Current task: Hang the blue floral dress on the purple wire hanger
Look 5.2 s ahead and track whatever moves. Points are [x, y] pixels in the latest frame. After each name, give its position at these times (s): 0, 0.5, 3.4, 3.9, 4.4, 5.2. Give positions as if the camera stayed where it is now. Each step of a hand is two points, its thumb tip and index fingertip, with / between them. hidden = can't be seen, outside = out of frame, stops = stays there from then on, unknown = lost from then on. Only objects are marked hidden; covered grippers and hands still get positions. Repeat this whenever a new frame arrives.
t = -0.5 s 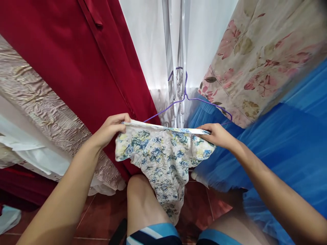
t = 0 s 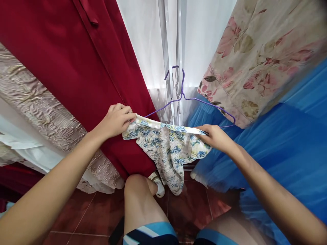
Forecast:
blue floral dress: [166, 146] [174, 153] [154, 158] [156, 160] [160, 152] [171, 145]
purple wire hanger: [182, 110] [182, 110] hidden hidden [167, 115] [167, 115]
left hand: [129, 121]/[132, 124] [146, 120]/[150, 118] unknown
right hand: [198, 135]/[190, 132] [200, 139]/[190, 134] [176, 183]/[174, 187] [174, 180]/[173, 190] [173, 169]/[174, 171] [185, 164]/[184, 167]

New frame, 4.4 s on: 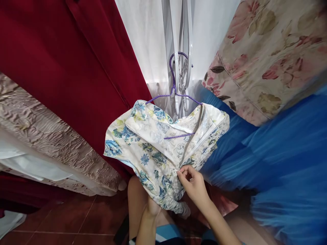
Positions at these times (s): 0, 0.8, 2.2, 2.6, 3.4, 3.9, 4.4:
blue floral dress: [163, 153] [176, 147] [174, 150] [182, 146] [186, 173] [183, 188] [185, 190]
right hand: [178, 172]/[180, 174] [194, 169]/[192, 171] [182, 130]/[181, 133] [184, 155]/[184, 156] [186, 171]/[187, 174] [195, 157]/[185, 176] [196, 167]/[190, 169]

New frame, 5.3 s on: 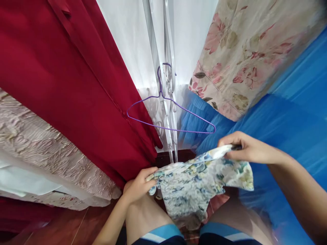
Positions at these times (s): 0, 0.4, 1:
blue floral dress: [194, 184] [178, 164] [172, 143]
left hand: [157, 181]/[161, 176] [139, 175]/[149, 177] [125, 133]/[126, 132]
right hand: [226, 157]/[226, 160] [187, 116]/[192, 119] [192, 116]/[184, 111]

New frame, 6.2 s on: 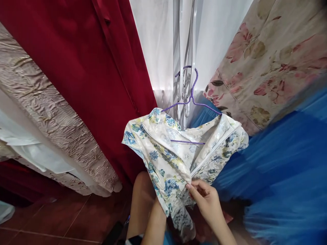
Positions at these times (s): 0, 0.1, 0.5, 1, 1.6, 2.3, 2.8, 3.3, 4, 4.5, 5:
blue floral dress: [181, 163] [182, 161] [190, 150] [184, 148] [187, 149] [184, 141] [200, 153] [205, 154] [192, 196] [190, 177] [178, 155]
right hand: [188, 186]/[189, 192] [191, 187]/[191, 193] [189, 184]/[193, 195] [197, 128]/[197, 136] [199, 128]/[197, 130] [194, 151]/[195, 155] [202, 158]/[202, 162] [207, 145]/[215, 138] [195, 179]/[193, 183] [217, 134]/[213, 132] [196, 133]/[193, 137]

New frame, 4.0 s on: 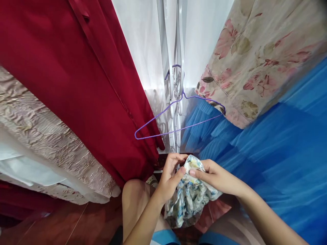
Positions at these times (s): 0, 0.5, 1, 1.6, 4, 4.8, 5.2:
blue floral dress: [190, 193] [187, 174] [174, 154] [187, 157] [158, 157] [169, 150] [169, 150]
left hand: [185, 169]/[184, 161] [154, 167]/[153, 169] [146, 126]/[154, 120] [151, 123]/[155, 120] unknown
right hand: [192, 176]/[191, 180] [210, 130]/[207, 128] [190, 131]/[188, 135] [225, 118]/[223, 111] [184, 176]/[185, 181] [186, 151]/[185, 152] [177, 183]/[176, 187]

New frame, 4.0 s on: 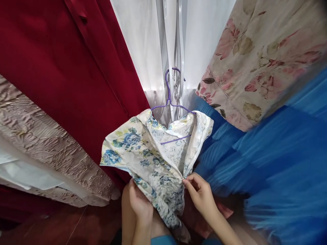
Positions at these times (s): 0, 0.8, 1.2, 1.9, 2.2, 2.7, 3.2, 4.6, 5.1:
blue floral dress: [158, 160] [169, 153] [170, 153] [168, 151] [168, 150] [172, 152] [172, 144] [221, 213] [213, 211]
right hand: [184, 181]/[185, 186] [187, 156]/[185, 157] [177, 188]/[176, 193] [178, 122]/[176, 123] [181, 122]/[179, 122] [182, 117]/[180, 117] [177, 158]/[175, 160] [215, 173]/[216, 173] [227, 194]/[216, 178]

